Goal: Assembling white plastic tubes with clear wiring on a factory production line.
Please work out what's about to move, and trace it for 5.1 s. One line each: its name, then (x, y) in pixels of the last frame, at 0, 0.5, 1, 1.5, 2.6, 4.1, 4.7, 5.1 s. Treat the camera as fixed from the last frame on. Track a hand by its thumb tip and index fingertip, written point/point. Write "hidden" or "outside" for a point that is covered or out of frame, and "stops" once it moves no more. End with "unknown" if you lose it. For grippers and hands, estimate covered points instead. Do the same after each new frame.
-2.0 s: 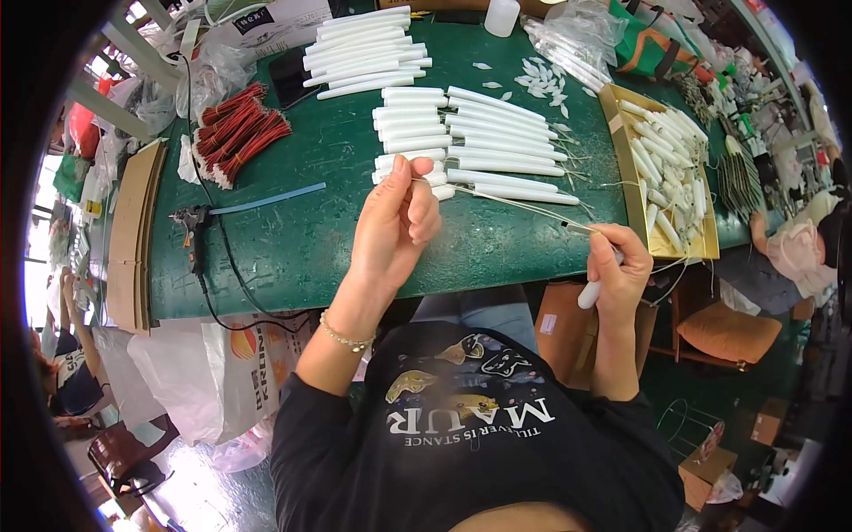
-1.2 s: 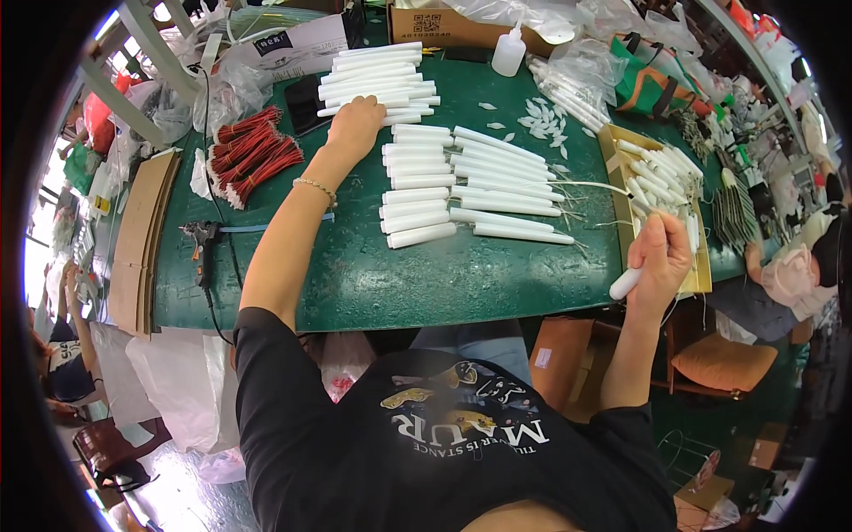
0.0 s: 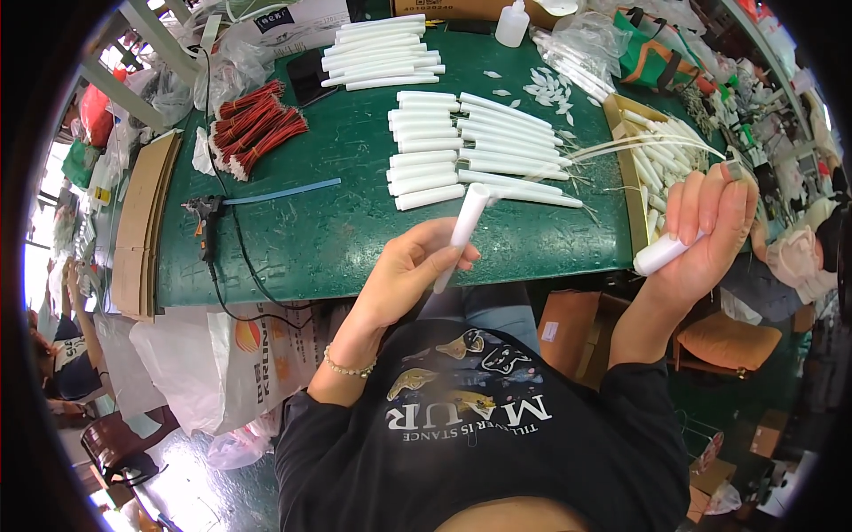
short white tube base with wires: (662, 253) (659, 255) (640, 259) (595, 235) (514, 282) (437, 187) stops
long white tapered tube: (461, 234) (466, 234) (470, 246) (472, 256) (450, 190) (510, 171) (519, 181) (519, 181)
short white tube base with wires: hidden hidden hidden hidden hidden (711, 202) (711, 194) (786, 201)
left hand: (458, 250)/(468, 227) (461, 252)/(471, 228) (462, 262)/(468, 236) (471, 262)/(477, 251) (366, 143)/(399, 123) (407, 193)/(448, 179) (415, 193)/(447, 180) (451, 203)/(473, 183)
right hand: (742, 189)/(723, 176) (738, 192)/(724, 164) (632, 193)/(619, 186) (560, 235)/(554, 226) (514, 209)/(494, 221) (541, 176)/(545, 168) (709, 202)/(712, 217) (775, 202)/(762, 193)

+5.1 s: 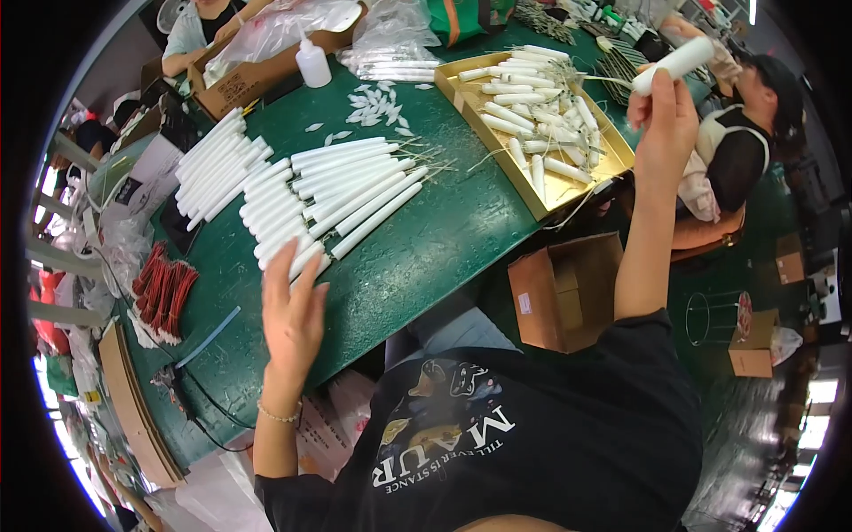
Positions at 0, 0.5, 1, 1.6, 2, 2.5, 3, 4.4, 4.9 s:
short white tube base with wires: (672, 65) (461, 250) (401, 280) (435, 254) (460, 276) (472, 259) (487, 254) (455, 253) (453, 251)
long white tapered tube: hidden hidden hidden hidden hidden hidden (232, 183) (311, 280) (348, 291)
left hand: (322, 285)/(328, 257) (339, 261)/(376, 259) (362, 268)/(379, 265) (249, 259)/(267, 238) (259, 248)/(297, 248) (239, 199)/(237, 185) (223, 198)/(216, 192) (302, 303)/(295, 281) (345, 311)/(338, 289)
right hand: (659, 74)/(638, 73) (449, 264)/(439, 249) (396, 272)/(387, 248) (416, 255)/(413, 249) (445, 230)/(450, 231) (467, 194)/(471, 201) (497, 180)/(498, 187) (441, 216)/(436, 211) (409, 251)/(404, 242)

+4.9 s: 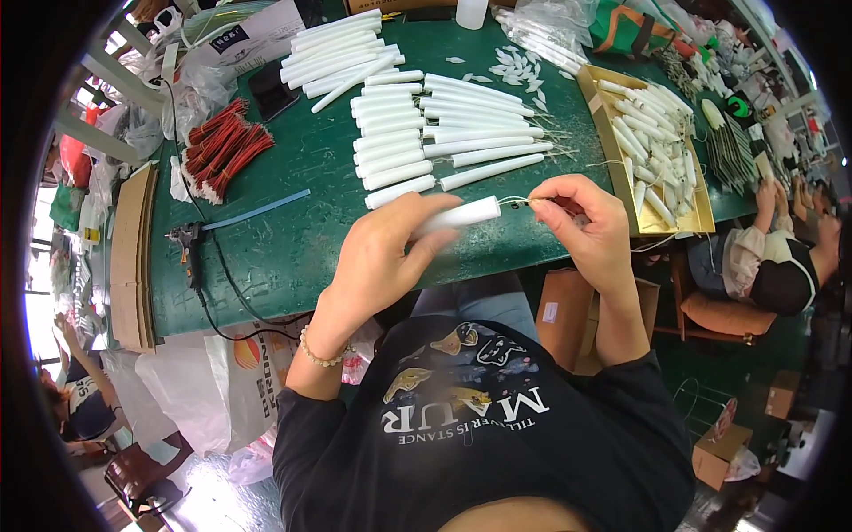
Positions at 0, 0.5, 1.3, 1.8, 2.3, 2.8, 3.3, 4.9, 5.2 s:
short white tube base with wires: (582, 222) (575, 225) (564, 230) (527, 244) (495, 257) (396, 194) (401, 201) (383, 229) (380, 225)
long white tapered tube: (455, 217) (454, 219) (466, 228) (474, 222) (426, 175) (453, 193) (469, 205) (507, 203) (507, 203)
left hand: (442, 235)/(446, 210) (445, 229)/(445, 211) (464, 241)/(460, 221) (473, 238)/(471, 212) (324, 142)/(370, 115) (598, 158)/(599, 160) (557, 202)/(563, 183) (447, 239)/(473, 205) (442, 234)/(469, 198)

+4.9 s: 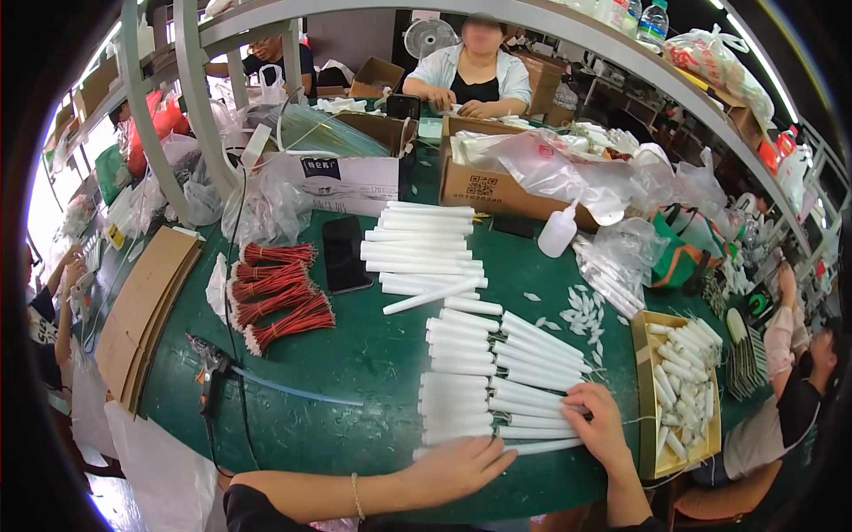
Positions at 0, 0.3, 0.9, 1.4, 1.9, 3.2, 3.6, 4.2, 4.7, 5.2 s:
short white tube base with wires: (429, 454) (426, 448) (426, 449) (445, 440) (465, 430) (450, 433) stops
long white tapered tube: (543, 447) (543, 447) (543, 447) (516, 432) (521, 415) (538, 425) stops
left hand: (483, 471)/(517, 448) (480, 467)/(515, 442) (483, 466)/(513, 442) (471, 448)/(490, 421) (441, 435)/(473, 407) (489, 511)/(502, 502) (488, 511)/(502, 503) (492, 511)/(499, 505) stops
right hand: (568, 411)/(570, 401) (569, 406)/(569, 400) (569, 402)/(570, 394) (534, 459)/(532, 427) (547, 423)/(531, 405) (483, 488)/(471, 478) stops

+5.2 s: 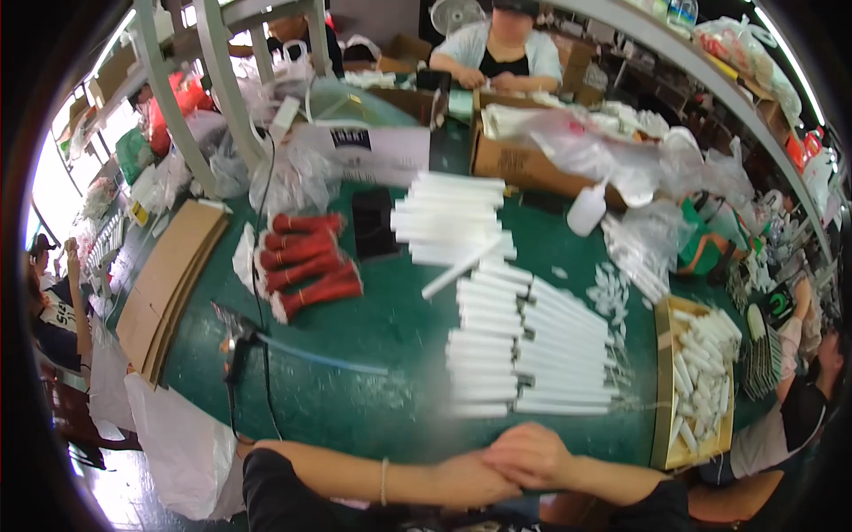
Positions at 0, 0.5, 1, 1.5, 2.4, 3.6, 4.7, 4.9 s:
long white tapered tube: (461, 267) (478, 252) (457, 233) (466, 445) (498, 488) (478, 492) (444, 455) (434, 443)
short white tube base with wires: hidden hidden hidden hidden (768, 434) (593, 447) (574, 460) (573, 464)
left hand: (505, 491)/(505, 486) (453, 267)/(454, 247) (422, 250)/(425, 233) (435, 445)/(428, 435) (537, 472)/(541, 456) (511, 445)/(526, 470) (457, 392)/(469, 406) (446, 381)/(454, 394)
right hand: (500, 460)/(491, 453) (557, 406)/(555, 398) (713, 359)/(716, 352) (726, 374)/(733, 377) (752, 429)/(753, 418) (587, 449)/(576, 436) (551, 451)/(552, 449) (550, 456)/(552, 451)

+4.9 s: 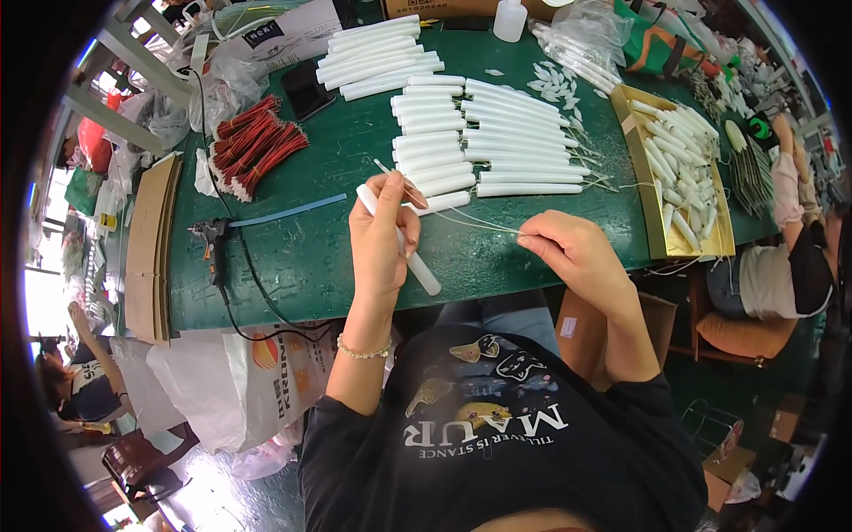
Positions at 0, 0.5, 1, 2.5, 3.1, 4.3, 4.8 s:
long white tapered tube: (399, 241) (395, 244) (392, 248) (395, 200) (393, 202) (390, 203) (420, 190)
short white tube base with wires: (556, 245) (554, 236) (571, 244) (618, 260) (617, 258) (606, 260) (551, 242)
left hand: (391, 173)/(406, 188) (374, 172)/(384, 173) (371, 179)/(385, 185) (345, 183)/(352, 181) (344, 185)/(349, 183) (340, 187)/(347, 185) (348, 160)/(370, 148)
right hand: (528, 238)/(530, 234) (529, 235)/(526, 229) (546, 247)/(544, 234) (646, 223)/(645, 225) (645, 217)/(645, 217) (627, 218)/(626, 224) (513, 230)/(520, 227)

